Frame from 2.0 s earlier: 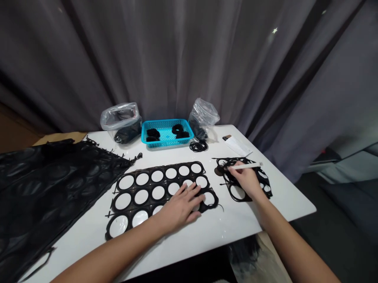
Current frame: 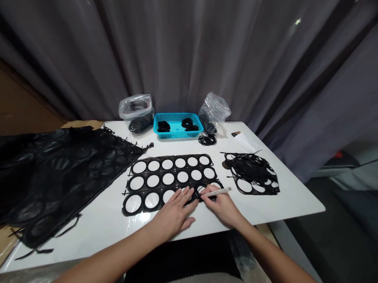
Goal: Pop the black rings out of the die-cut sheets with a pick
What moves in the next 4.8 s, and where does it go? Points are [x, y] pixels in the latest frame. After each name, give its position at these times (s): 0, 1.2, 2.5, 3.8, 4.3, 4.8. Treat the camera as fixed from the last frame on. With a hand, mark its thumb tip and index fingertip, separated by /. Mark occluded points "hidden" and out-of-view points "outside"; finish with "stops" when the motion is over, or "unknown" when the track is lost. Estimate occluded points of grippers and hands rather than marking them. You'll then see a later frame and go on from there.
white pick tool: [217, 192] [222, 186] [217, 196] [231, 160] [210, 172] [204, 191]
bunch of black rings: [201, 191] [201, 189] [202, 189] [223, 164] [197, 173] [196, 175]
left hand: [192, 217]/[199, 201] [192, 191]/[200, 172] [191, 213]/[199, 201] [194, 213]/[200, 198] [192, 199]/[197, 185] [192, 199]/[197, 184]
right hand: [203, 195]/[205, 200] [210, 186]/[213, 185] [203, 196]/[207, 202] [218, 161]/[222, 166] [197, 177]/[202, 181] [199, 181]/[197, 184]

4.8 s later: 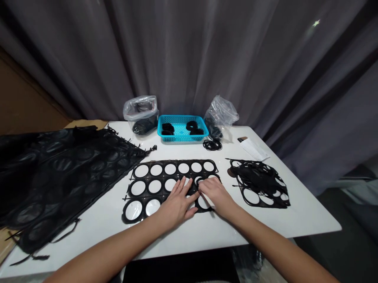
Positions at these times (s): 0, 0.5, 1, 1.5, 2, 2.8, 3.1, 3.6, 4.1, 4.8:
white pick tool: [208, 200] [219, 159] [212, 179] [209, 160] [208, 165] [210, 163] [212, 159] [195, 165] [198, 165] [184, 166]
bunch of black rings: [200, 182] [198, 172] [200, 185] [204, 164] [202, 167] [202, 166] [203, 163] [190, 167] [191, 168] [177, 169]
left hand: [194, 208]/[201, 192] [197, 190]/[196, 171] [195, 183]/[199, 174] [194, 190]/[195, 177] [193, 190]/[196, 177] [193, 190]/[196, 177] [185, 185]/[187, 170] [178, 192]/[183, 178] [175, 195]/[177, 178] [167, 201]/[166, 181]
right hand: [202, 188]/[201, 191] [207, 166]/[214, 168] [205, 188]/[209, 187] [197, 166]/[202, 168] [198, 168]/[200, 171] [198, 168]/[201, 171] [198, 164]/[203, 167] [184, 170]/[187, 173] [185, 171]/[188, 174] [173, 171]/[176, 175]

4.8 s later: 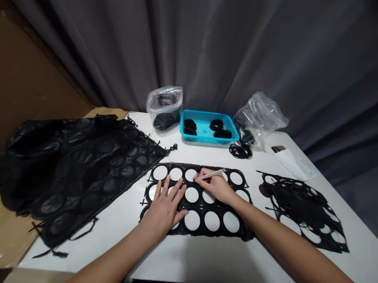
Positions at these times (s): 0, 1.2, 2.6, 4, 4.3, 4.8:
white pick tool: [211, 174] [231, 194] [241, 223] [214, 228] [213, 237] [234, 179]
bunch of black rings: [202, 176] [218, 196] [221, 223] [195, 225] [194, 225] [228, 174]
left hand: [187, 209]/[187, 187] [200, 230]/[206, 205] [203, 256]/[210, 234] [194, 265]/[193, 237] [193, 265]/[193, 236] [192, 267]/[193, 241]
right hand: [197, 178]/[200, 183] [214, 196]/[219, 201] [219, 228]/[227, 234] [197, 233]/[206, 243] [198, 236]/[203, 247] [221, 179]/[223, 185]

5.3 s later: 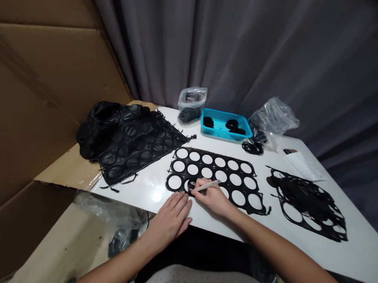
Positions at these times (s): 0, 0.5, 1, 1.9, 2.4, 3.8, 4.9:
white pick tool: [206, 186] [208, 192] [202, 205] [207, 188] [210, 176] [190, 204] [220, 155]
bunch of black rings: [193, 185] [192, 186] [192, 186] [191, 185] [197, 169] [177, 183] [205, 157]
left hand: [190, 216]/[192, 202] [189, 216]/[193, 202] [189, 216]/[193, 202] [188, 216]/[193, 204] [188, 216]/[193, 204] [175, 209]/[180, 198] [185, 193]/[190, 182]
right hand: [194, 189]/[199, 195] [193, 192]/[198, 197] [193, 199]/[192, 203] [193, 190]/[198, 196] [206, 171]/[204, 175] [178, 198]/[179, 198] [209, 156]/[214, 158]

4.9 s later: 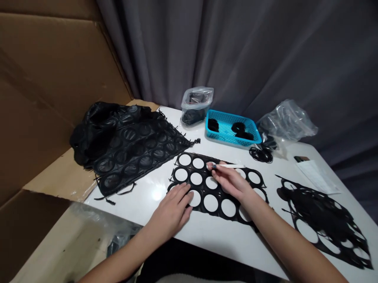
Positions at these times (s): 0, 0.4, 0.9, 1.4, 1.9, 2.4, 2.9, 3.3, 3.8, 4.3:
white pick tool: [229, 166] [242, 160] [246, 171] [232, 185] [229, 189] [238, 160] [214, 178] [208, 194] [220, 152] [247, 158]
bunch of black rings: [212, 167] [225, 163] [229, 169] [222, 176] [220, 174] [221, 165] [201, 175] [196, 176] [207, 161] [228, 161]
left hand: [189, 207]/[195, 195] [194, 206]/[199, 193] [198, 201]/[198, 183] [205, 202]/[210, 185] [201, 205]/[209, 186] [196, 204]/[197, 184] [192, 204]/[195, 187] [189, 204]/[194, 187] [187, 204]/[188, 188] [175, 178]/[178, 170]
right hand: [216, 166]/[221, 167] [229, 158]/[232, 161] [227, 172]/[232, 178] [216, 184]/[219, 189] [225, 178]/[221, 180] [223, 161]/[228, 167] [200, 180]/[205, 186] [202, 180]/[202, 184] [206, 156]/[213, 160] [233, 158]/[235, 159]

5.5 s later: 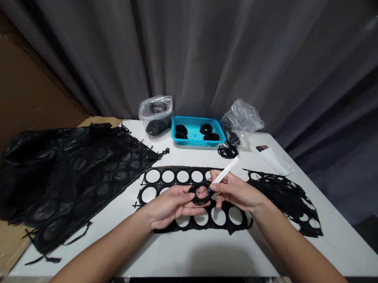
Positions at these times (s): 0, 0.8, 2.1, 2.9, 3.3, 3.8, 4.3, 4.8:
white pick tool: [224, 173] [216, 168] [180, 119] [241, 173] [241, 172] [240, 165] [254, 190] [251, 195]
bunch of black rings: [201, 194] [194, 190] [180, 129] [184, 123] stops
left hand: [199, 194]/[205, 193] [189, 189]/[197, 189] [175, 189]/[177, 172] [221, 200]/[225, 183] [221, 202]/[226, 184] [221, 202]/[227, 187] [223, 217]/[232, 203] [225, 219]/[235, 203]
right hand: [211, 187]/[216, 185] [201, 184]/[210, 181] [178, 126]/[178, 126] [230, 176]/[228, 177] [229, 175]/[229, 177] [239, 164]/[235, 165] [237, 192]/[237, 195] [236, 196]/[237, 200]

